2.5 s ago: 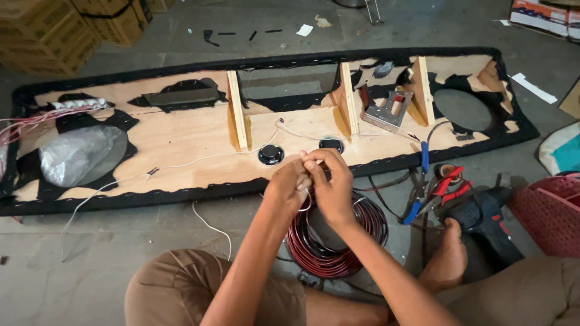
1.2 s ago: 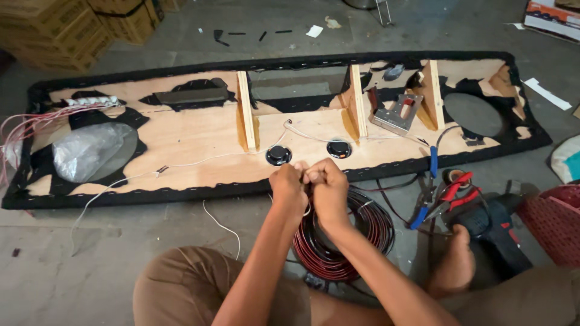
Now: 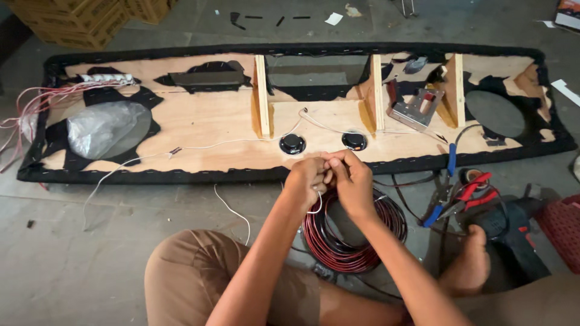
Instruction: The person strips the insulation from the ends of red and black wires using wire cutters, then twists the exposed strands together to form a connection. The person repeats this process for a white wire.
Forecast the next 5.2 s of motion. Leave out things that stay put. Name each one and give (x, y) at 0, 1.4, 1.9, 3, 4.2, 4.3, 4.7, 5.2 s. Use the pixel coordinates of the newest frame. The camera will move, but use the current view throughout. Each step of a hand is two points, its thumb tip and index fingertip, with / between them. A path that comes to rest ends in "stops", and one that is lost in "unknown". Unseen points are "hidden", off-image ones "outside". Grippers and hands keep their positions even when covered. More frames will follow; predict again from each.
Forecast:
red and black twin wire: (326, 163) (310, 170) (343, 145) (357, 148) (351, 158) (350, 154) (359, 150) (350, 151)
thin white wire: (317, 203) (304, 205) (328, 193) (338, 189) (330, 192) (333, 192) (344, 194) (334, 195)
left hand: (322, 161)/(325, 165) (313, 163)/(309, 174) (335, 141)/(339, 154) (350, 143)/(351, 158) (347, 161)/(348, 176) (339, 148)/(341, 155) (335, 127)/(341, 143) (351, 150)/(356, 163)
right hand: (330, 161)/(323, 159) (322, 178)/(318, 177) (351, 147)/(341, 154) (372, 139)/(370, 152) (356, 156)/(360, 166) (359, 146)/(357, 157) (377, 135)/(375, 143) (356, 154)/(358, 160)

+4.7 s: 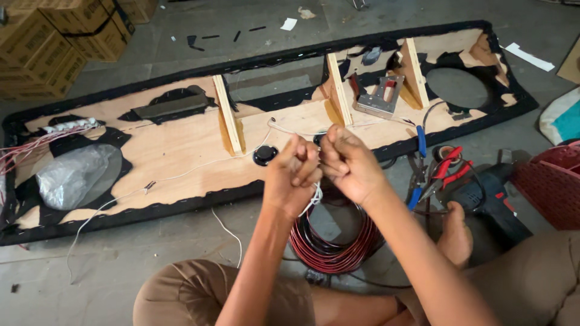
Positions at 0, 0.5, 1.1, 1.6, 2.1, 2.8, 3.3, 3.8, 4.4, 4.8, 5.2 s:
blue-handled wire cutters: (419, 170) (419, 170) (419, 170) (419, 170) (419, 170) (419, 170) (424, 168) (398, 138) (308, 133) (317, 153) (325, 153)
red and black twin wire: (320, 151) (313, 154) (309, 159) (303, 163) (307, 147) (307, 155) (302, 153) (303, 156) (278, 147) (292, 153) (296, 147)
thin white wire: (314, 197) (306, 199) (309, 197) (307, 202) (297, 198) (302, 199) (302, 198) (301, 200) (297, 200) (299, 201) (295, 197)
left hand: (291, 134)/(300, 149) (314, 152)/(321, 165) (307, 159)/(313, 170) (306, 167)/(297, 168) (277, 136)/(287, 142) (299, 149)/(313, 155) (303, 144)/(307, 154) (311, 150)/(316, 156) (278, 141)/(286, 139) (296, 143)/(295, 151) (304, 143)/(308, 147)
right hand: (334, 133)/(333, 142) (319, 155)/(322, 161) (325, 164)/(314, 159) (315, 169)/(302, 160) (335, 130)/(326, 141) (366, 133)/(361, 131) (401, 153)/(431, 129) (400, 124)/(409, 107) (343, 131)/(348, 128) (309, 162)/(300, 152) (327, 166)/(323, 147)

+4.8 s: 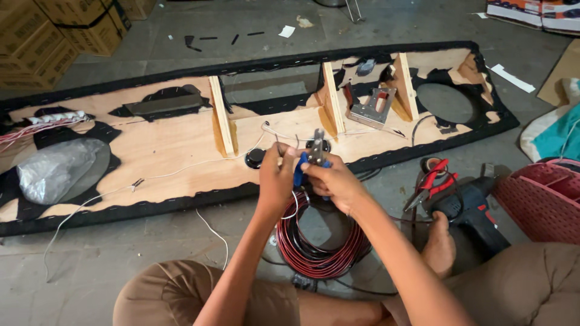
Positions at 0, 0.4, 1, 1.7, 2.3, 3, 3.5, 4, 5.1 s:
blue-handled wire cutters: (312, 158) (319, 160) (312, 165) (311, 167) (319, 164) (333, 147) (338, 145) (331, 154) (319, 164)
red and black twin wire: (286, 158) (290, 152) (288, 157) (290, 160) (295, 159) (299, 160) (303, 160) (301, 159) (297, 158)
thin white wire: (291, 206) (288, 201) (286, 201) (285, 201) (292, 201) (298, 195) (290, 194) stops
left hand: (291, 148)/(289, 156) (299, 149)/(303, 152) (296, 156)/(295, 159) (293, 157)/(294, 160) (310, 164)/(286, 170) (294, 156)/(292, 157) (287, 141)/(298, 152) (302, 154)/(300, 148) (297, 150)/(294, 154)
right hand: (303, 168)/(295, 157) (320, 172)/(317, 154) (312, 172)/(315, 169) (304, 175)/(316, 174) (314, 172)/(314, 158) (324, 144)/(312, 145) (328, 149)/(326, 125) (328, 163)/(320, 135) (317, 176)/(309, 154)

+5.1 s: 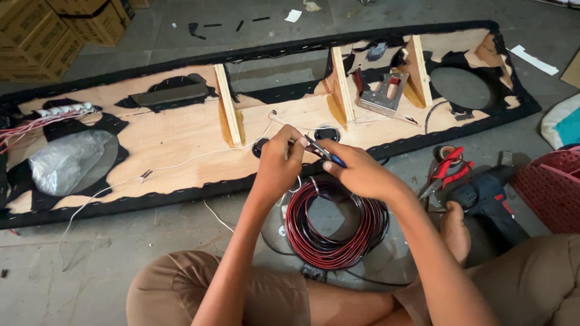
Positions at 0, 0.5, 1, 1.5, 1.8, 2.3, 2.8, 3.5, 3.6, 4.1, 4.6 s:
blue-handled wire cutters: (326, 154) (322, 151) (328, 151) (359, 132) (352, 135) (321, 153) (321, 154) (323, 153) (326, 155) (326, 152) (352, 146)
thin white wire: (295, 185) (295, 185) (296, 186) (293, 189) (292, 191) (291, 187) (292, 186) (292, 192) (295, 193) (313, 187) (311, 190)
left hand: (303, 140)/(300, 143) (301, 139)/(298, 141) (310, 149)/(297, 154) (314, 138)/(295, 148) (297, 130)/(295, 136) (303, 140)/(300, 145) (301, 139)/(299, 146) (321, 153)/(303, 148) (322, 157)/(298, 156) (310, 148)/(305, 160) (313, 142)/(301, 161)
right hand: (325, 166)/(316, 143) (316, 158)/(324, 155) (326, 162)/(321, 151) (348, 134)/(341, 133) (339, 141)/(333, 124) (315, 164)/(308, 148) (313, 162)/(310, 153) (323, 165)/(327, 157) (318, 161)/(323, 154) (316, 162)/(310, 160) (335, 141)/(334, 147)

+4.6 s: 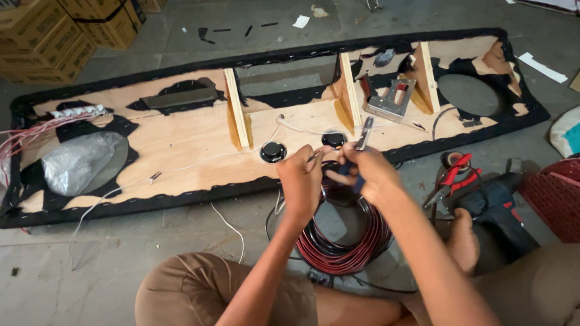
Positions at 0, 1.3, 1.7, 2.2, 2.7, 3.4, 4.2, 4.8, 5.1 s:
blue-handled wire cutters: (360, 152) (331, 153) (335, 149) (334, 154) (336, 150) (340, 153) (333, 161) (329, 171) (324, 174)
red and black twin wire: (317, 158) (289, 141) (302, 147) (304, 152) stops
thin white wire: (320, 196) (309, 187) (311, 182) (310, 183) (314, 182) (315, 190) (311, 185) (316, 192) (311, 197)
left hand: (322, 148)/(310, 166) (299, 143)/(292, 135) (309, 150)/(311, 149) (314, 158)/(314, 158) (319, 158)/(315, 157) (320, 162)/(321, 167) (315, 164)/(313, 164) (317, 165)/(317, 169) (317, 164)/(322, 165)
right hand: (343, 146)/(343, 153) (311, 166)/(316, 153) (321, 156)/(322, 148) (319, 158)/(323, 144) (324, 157)/(335, 134) (324, 163)/(332, 133) (328, 164)/(337, 133) (321, 168)/(336, 155) (321, 173)/(335, 161)

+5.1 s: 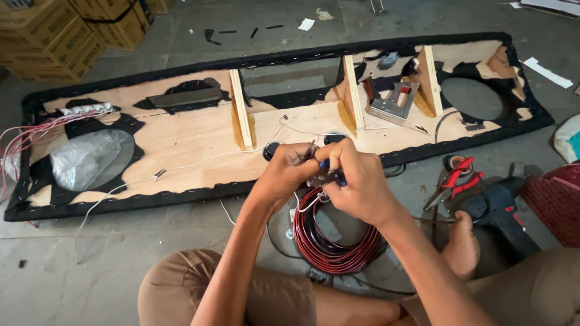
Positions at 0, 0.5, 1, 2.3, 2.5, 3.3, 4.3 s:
blue-handled wire cutters: (328, 175) (349, 157) (348, 157) (342, 168) (345, 165) (333, 166) (338, 151)
thin white wire: (314, 197) (320, 186) (318, 184) (320, 197) (321, 197) (314, 192) (312, 178)
left hand: (320, 165)/(326, 165) (325, 157)/(325, 159) (323, 155)/(324, 153) (325, 167)/(327, 169) (325, 166)/(328, 171) (318, 154)/(319, 163) (310, 144)/(312, 150)
right hand: (325, 173)/(339, 161) (334, 154)/(361, 140) (331, 155)/(358, 138) (332, 172)/(347, 141) (328, 170)/(346, 142) (326, 165)/(344, 142) (321, 156)/(340, 142)

